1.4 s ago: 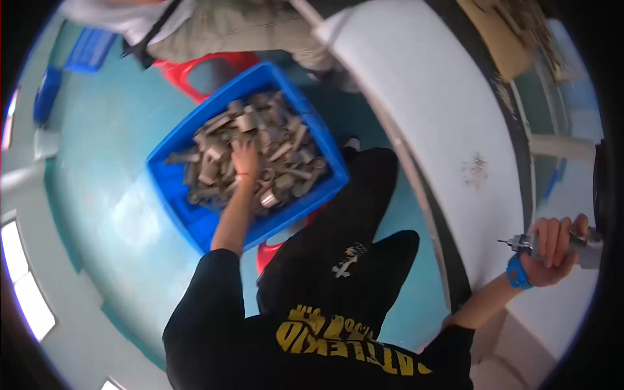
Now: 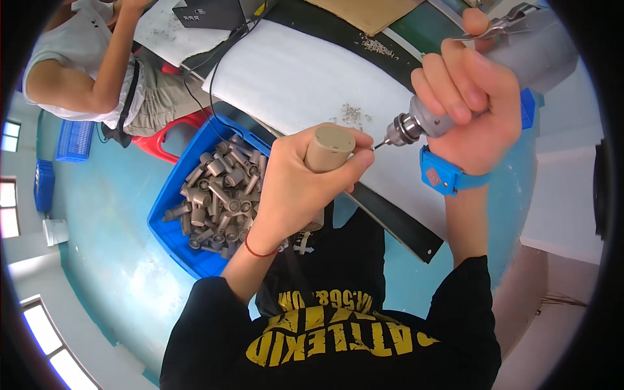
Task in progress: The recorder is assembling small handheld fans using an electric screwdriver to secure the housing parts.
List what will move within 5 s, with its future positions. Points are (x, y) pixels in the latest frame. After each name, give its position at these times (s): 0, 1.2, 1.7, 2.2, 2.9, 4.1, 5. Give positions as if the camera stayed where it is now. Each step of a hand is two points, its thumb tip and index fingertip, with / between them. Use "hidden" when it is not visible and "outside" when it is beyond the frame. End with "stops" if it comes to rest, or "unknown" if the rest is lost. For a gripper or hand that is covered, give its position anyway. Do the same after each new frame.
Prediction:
gray electric screwdriver: (487, 80) (499, 205) (486, 207) (472, 201) (436, 59) (482, 83) (476, 91)
beige handheld fan: (320, 175) (324, 219) (327, 215) (328, 217) (318, 205) (336, 157) (327, 166)
left hand: (370, 158)/(367, 149) (377, 232)/(358, 198) (373, 221)/(358, 196) (373, 224)/(358, 200) (355, 201)/(339, 202) (378, 144)/(373, 135) (368, 161)/(365, 146)
right hand: (486, 55)/(478, 81) (541, 208)/(551, 144) (514, 217)/(541, 168) (486, 215)/(518, 169) (401, 58)/(399, 41) (441, 78)/(436, 53) (428, 97)/(416, 70)

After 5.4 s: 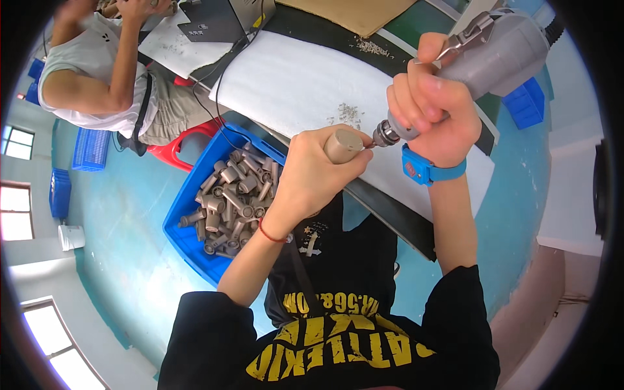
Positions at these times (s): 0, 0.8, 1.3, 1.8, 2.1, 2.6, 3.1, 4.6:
gray electric screwdriver: (470, 76) (478, 81) (485, 89) (468, 109) (468, 111) (482, 93) (491, 78) (520, 100)
beige handheld fan: (330, 161) (326, 164) (324, 172) (315, 184) (315, 186) (317, 185) (319, 184) (423, 139)
left hand: (367, 156)/(363, 146) (364, 158)/(359, 151) (371, 168)/(364, 151) (361, 189)/(347, 164) (363, 192)/(348, 164) (363, 194)/(348, 169) (362, 188)/(348, 173) (262, 223)/(256, 221)
right hand: (430, 76)/(419, 49) (428, 88)/(414, 58) (452, 97)/(442, 58) (502, 87)/(486, 19) (503, 103)/(495, 21) (479, 112)/(474, 46) (490, 94)/(474, 39) (493, 88)/(494, 75)

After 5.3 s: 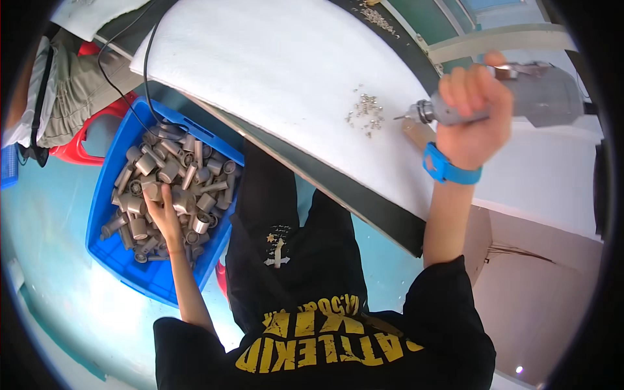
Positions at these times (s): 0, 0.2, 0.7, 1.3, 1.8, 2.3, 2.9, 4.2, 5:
gray electric screwdriver: (502, 97) (503, 96) (523, 132) (530, 204) (522, 209) (504, 212) (511, 216) (523, 221) (554, 209)
beige handheld fan: (164, 195) (208, 211) (328, 196) (347, 211) (345, 215) (353, 231) (349, 227) (351, 235) (382, 263)
left hand: (164, 186)/(160, 183) (214, 196)/(210, 198) (366, 183)/(364, 152) (391, 206)/(398, 192) (401, 226)/(393, 200) (404, 252)/(389, 211) (395, 240)/(383, 207) (406, 235)/(397, 217) (388, 191)/(389, 178)
right hand: (491, 77)/(487, 55) (477, 75)/(473, 53) (517, 108)/(513, 78) (564, 210)/(571, 187) (548, 251)/(554, 224) (531, 249)/(535, 224) (542, 272)/(536, 251) (567, 241)/(565, 217) unknown

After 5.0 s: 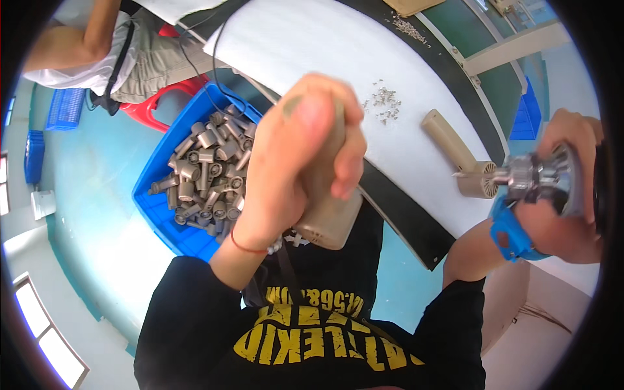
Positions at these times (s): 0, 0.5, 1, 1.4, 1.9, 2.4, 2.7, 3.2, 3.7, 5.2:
gray electric screwdriver: (556, 178) (580, 203) hidden hidden hidden hidden hidden hidden hidden (574, 173)
beige handheld fan: (327, 180) (416, 132) (424, 166) (460, 168) (439, 174) (440, 175) (445, 175) (447, 185) (445, 181) (356, 197)
left hand: (297, 89)/(350, 121) (472, 137)/(429, 91) (467, 186)/(446, 129) (506, 228)/(474, 153) (469, 189)/(468, 169) (472, 189)/(467, 169) (474, 188)/(472, 171) (476, 198)/(475, 178) (479, 193)/(474, 175) (407, 198)/(410, 178)

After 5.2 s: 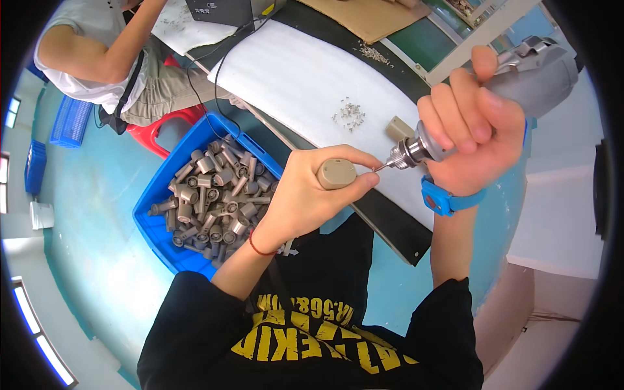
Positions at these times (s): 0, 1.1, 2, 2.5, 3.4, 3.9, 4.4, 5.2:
gray electric screwdriver: (492, 105) (535, 148) (564, 113) (582, 109) (588, 156) (405, 53) (325, 5) (329, 33)
beige handheld fan: (331, 182) (350, 183) (398, 159) (399, 154) (411, 157) (322, 239) (337, 270) (454, 249)
left hand: (373, 180)/(375, 165) (394, 182)/(390, 173) (442, 166)/(433, 157) (440, 160)/(431, 154) (442, 162)/(432, 158) (313, 176)/(315, 195) (330, 211)/(327, 231) (467, 213)/(465, 211)

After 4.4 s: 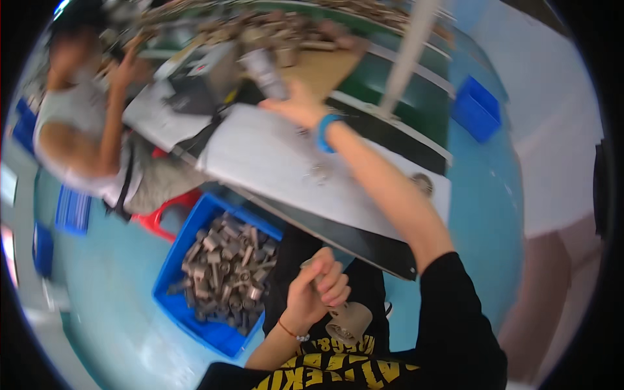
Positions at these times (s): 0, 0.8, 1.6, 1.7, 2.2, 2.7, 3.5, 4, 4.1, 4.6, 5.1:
gray electric screwdriver: (270, 83) (276, 113) (276, 113) (276, 113) hidden hidden hidden hidden hidden hidden hidden
beige handheld fan: (336, 302) (436, 252) (487, 220) (488, 202) (499, 120) (478, 134) (477, 113) (485, 123) (489, 126) (497, 138) (491, 149)
blue plastic bin with a few fans: (477, 109) (477, 109) (477, 109) (477, 109) (477, 109) (477, 109) (477, 109) (473, 108) (470, 107) (469, 111) (458, 114)
left hand: (316, 257)/(320, 273) (423, 220)/(427, 218) (484, 192)/(484, 204) (484, 179)/(485, 188) (500, 118)/(499, 122) (482, 135)/(477, 137) (479, 114)/(476, 116) (487, 124)/(485, 126) (491, 126)/(490, 130) (495, 132)/(493, 138) (487, 138)/(480, 146)
right hand: (263, 109)/(274, 91) (437, 288)/(414, 247) (502, 236)/(477, 233) (502, 215)/(482, 217) (511, 191)/(507, 195) (494, 139)/(493, 143) (477, 125)/(474, 131) (475, 129)/(473, 133) (472, 129)/(471, 131) (473, 119)/(470, 119) (470, 126)/(467, 126)

